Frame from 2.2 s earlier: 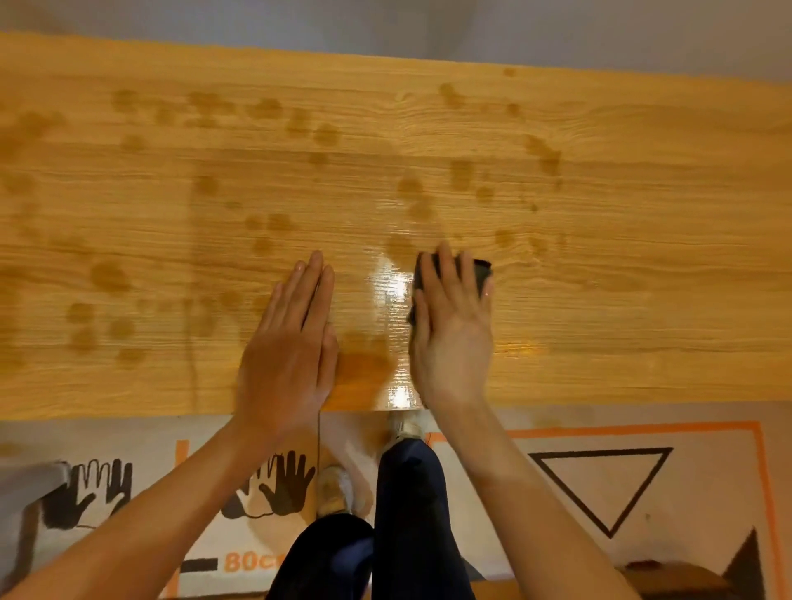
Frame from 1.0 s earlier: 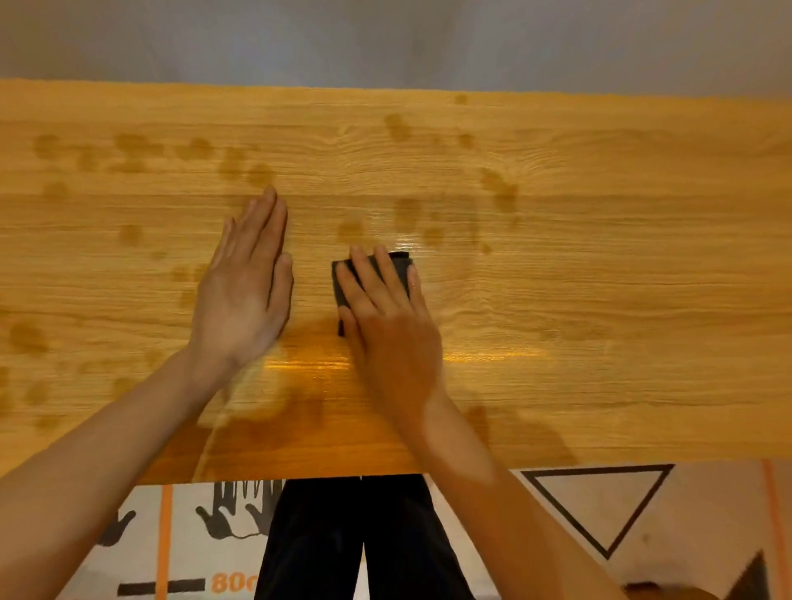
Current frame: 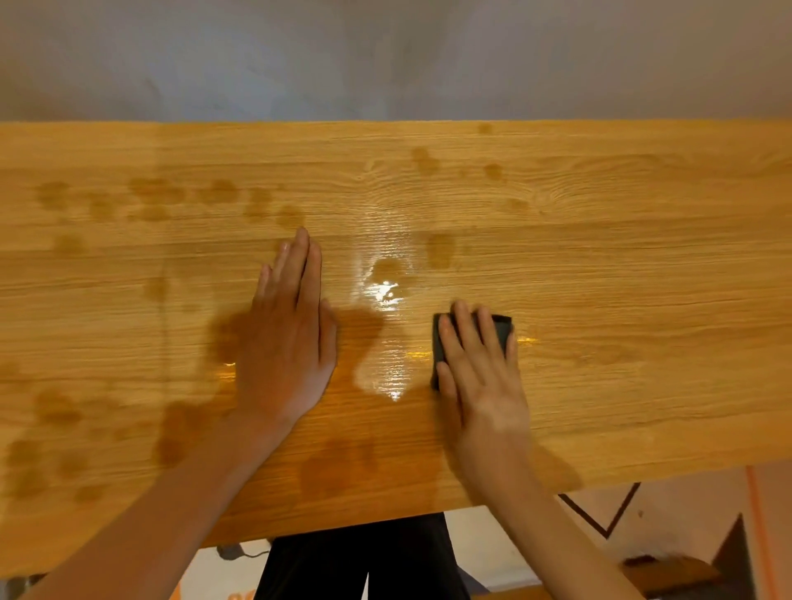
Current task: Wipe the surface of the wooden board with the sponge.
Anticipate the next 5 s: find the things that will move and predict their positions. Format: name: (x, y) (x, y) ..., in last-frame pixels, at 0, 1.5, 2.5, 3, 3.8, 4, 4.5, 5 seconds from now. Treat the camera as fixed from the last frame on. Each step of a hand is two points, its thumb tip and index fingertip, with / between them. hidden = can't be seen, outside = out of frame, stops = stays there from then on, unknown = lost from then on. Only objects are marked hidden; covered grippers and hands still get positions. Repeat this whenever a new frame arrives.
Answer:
black sponge: (473, 350) (506, 245) (526, 224) (490, 133) (447, 234) (421, 154) (359, 129) (338, 137)
left hand: (322, 297)/(308, 243) (316, 282)/(302, 229) (311, 215)/(292, 163) (305, 213)/(287, 162) (309, 215)/(290, 164) (309, 211)/(291, 164) (304, 213)/(288, 164) (121, 240)/(91, 189)
right hand: (448, 360)/(450, 314) (481, 241)/(490, 206) (506, 233)/(495, 194) (470, 133)/(464, 110) (425, 247)/(421, 204) (398, 160)/(394, 122) (340, 131)/(337, 98) (318, 135)/(311, 111)

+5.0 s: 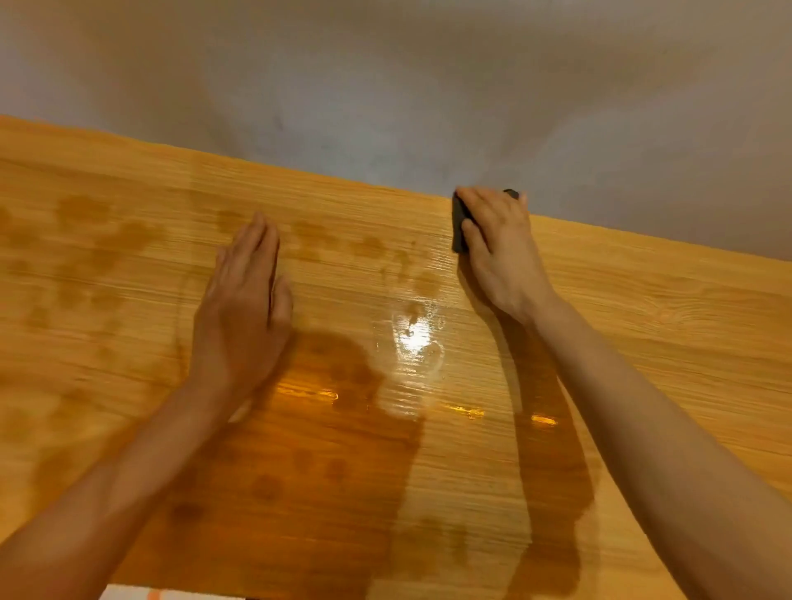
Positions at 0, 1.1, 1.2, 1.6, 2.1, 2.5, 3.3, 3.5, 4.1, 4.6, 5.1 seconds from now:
black sponge: (484, 221) (337, 294) (342, 285) (350, 326) (394, 312) (419, 358) (321, 338) (420, 362) (470, 410) (463, 514) (415, 467)
left hand: (276, 276)/(263, 225) (260, 275)/(248, 225) (259, 274)/(248, 224) (263, 273)/(249, 224) (261, 275)/(250, 225) (261, 273)/(250, 224) (232, 388)/(227, 326) (233, 403)/(224, 342) (230, 404)/(224, 345) (231, 400)/(222, 341) (230, 397)/(222, 340)
right hand: (470, 218)/(462, 193) (314, 306)/(312, 260) (329, 296)/(323, 253) (322, 341)/(328, 292) (370, 320)/(378, 275) (388, 365)/(402, 317) (288, 342)/(303, 296) (396, 370)/(407, 324) (448, 418)/(459, 371) (443, 534)/(434, 471) (391, 486)/(387, 427)

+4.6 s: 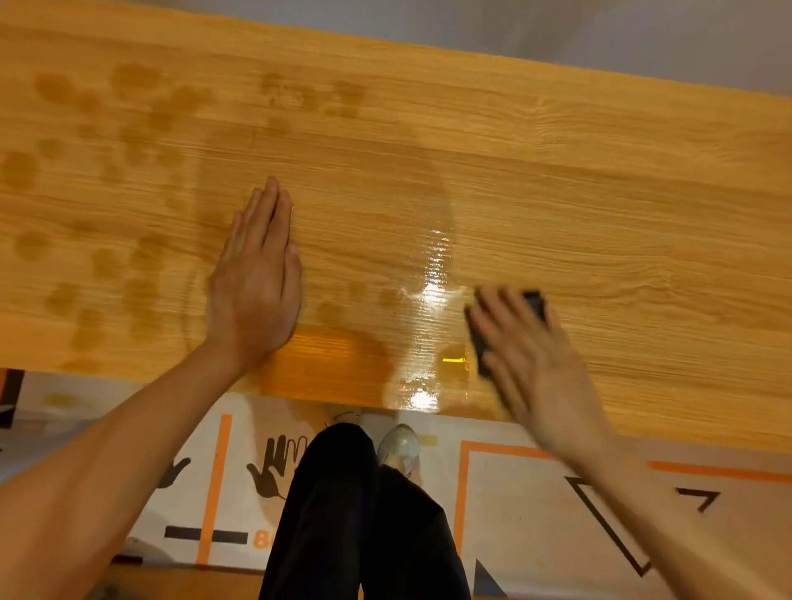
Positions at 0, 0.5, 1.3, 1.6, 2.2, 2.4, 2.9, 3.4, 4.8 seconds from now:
black sponge: (507, 332) (462, 295) (351, 351) (373, 246) (429, 336) (322, 349) (354, 366) (404, 397) (155, 354)
left hand: (291, 240)/(277, 189) (289, 238)/(277, 187) (289, 242)/(276, 193) (250, 285)/(239, 232) (243, 305)/(232, 252) (244, 304)/(234, 250) (245, 303)/(233, 248) (241, 303)/(231, 248) (84, 266)/(82, 211)
right hand: (490, 349)/(478, 301) (440, 310)/(434, 264) (329, 372)/(320, 324) (343, 251)/(351, 208) (405, 335)/(431, 295) (292, 358)/(298, 311) (319, 372)/(330, 329) (376, 408)/(383, 361) (161, 378)/(114, 336)

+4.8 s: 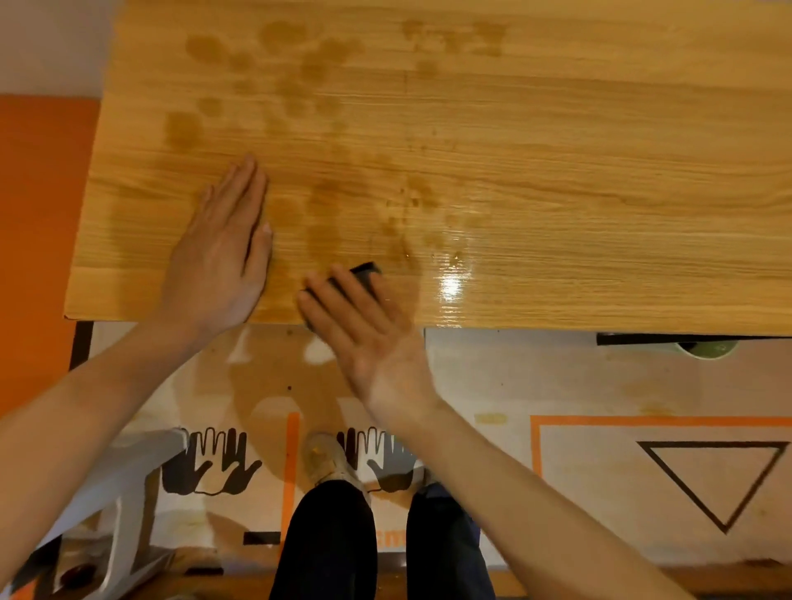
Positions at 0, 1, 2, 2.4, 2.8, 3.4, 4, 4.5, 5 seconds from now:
black sponge: (344, 298) (466, 190) (388, 228) (318, 195) (407, 176) (365, 142) (505, 82) (468, 62) (418, 76)
left hand: (269, 215)/(255, 165) (262, 218)/(255, 168) (264, 222)/(258, 168) (261, 220)/(257, 169) (264, 223)/(256, 172) (259, 188)/(254, 140) (250, 104)/(235, 57) stops
right hand: (345, 325)/(312, 279) (447, 184)/(455, 148) (369, 233)/(373, 190) (288, 196)/(297, 159) (381, 167)/(400, 138) (336, 140)/(348, 106) (477, 86)/(490, 54) (443, 72)/(453, 33) (393, 88)/(399, 45)

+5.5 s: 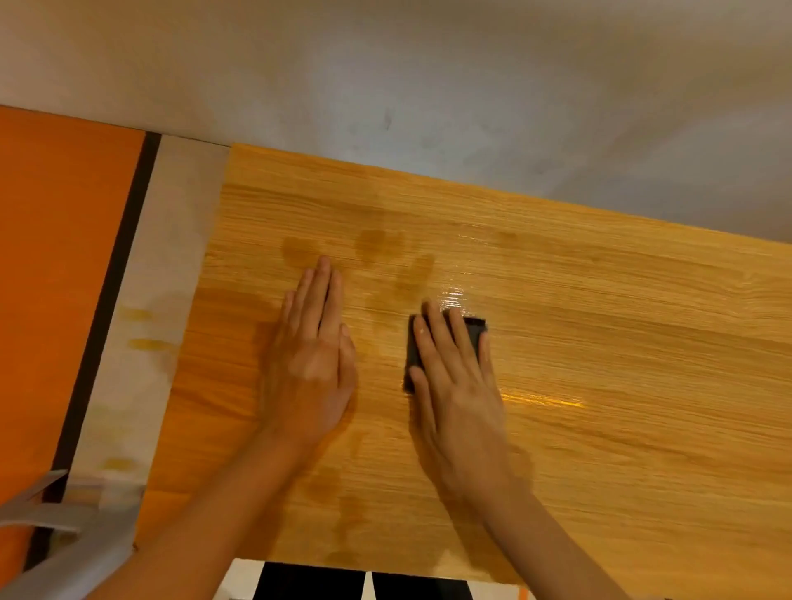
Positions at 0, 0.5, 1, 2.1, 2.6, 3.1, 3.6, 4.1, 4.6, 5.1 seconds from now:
black sponge: (445, 354) (511, 281) (498, 258) (584, 216) (489, 197) (398, 180) (428, 180) (354, 275) (311, 267) (415, 296)
left hand: (341, 320)/(332, 269) (347, 322)/(333, 270) (347, 322)/(334, 270) (336, 261)/(317, 209) (339, 256)/(316, 206) (297, 273)/(276, 223) (254, 303)/(235, 248) stops
right hand: (420, 363)/(425, 313) (489, 287)/(498, 246) (477, 264)/(485, 222) (565, 218)/(569, 186) (355, 145)/(363, 158) (374, 148)/(391, 169) (411, 161)/(407, 162) (329, 289)/(327, 243) (283, 281)/(287, 239) (389, 301)/(409, 259)

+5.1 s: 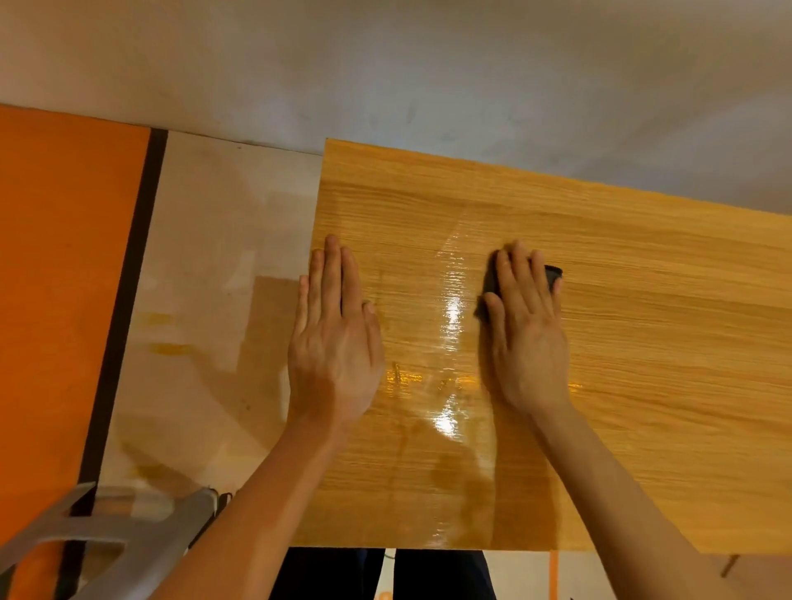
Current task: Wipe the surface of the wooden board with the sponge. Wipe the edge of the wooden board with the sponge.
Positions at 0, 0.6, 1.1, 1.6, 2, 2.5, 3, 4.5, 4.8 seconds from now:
black sponge: (519, 288) (560, 333) (546, 368) (548, 411) (499, 435) (456, 463) (420, 500) (418, 524) (298, 514)
left hand: (365, 299)/(337, 248) (362, 306)/(341, 252) (339, 394)/(328, 336) (338, 395)/(327, 336) (343, 395)/(328, 336) (335, 448)/(310, 391) (321, 446)/(306, 393) (271, 535)/(274, 488) (259, 535)/(254, 500)
right hand: (494, 294)/(507, 253) (545, 334)/(564, 300) (528, 372)/(546, 332) (530, 418)/(546, 375) (474, 450)/(480, 399) (437, 485)/(428, 430) (408, 529)/(390, 472) (408, 541)/(387, 505) (284, 543)/(261, 501)

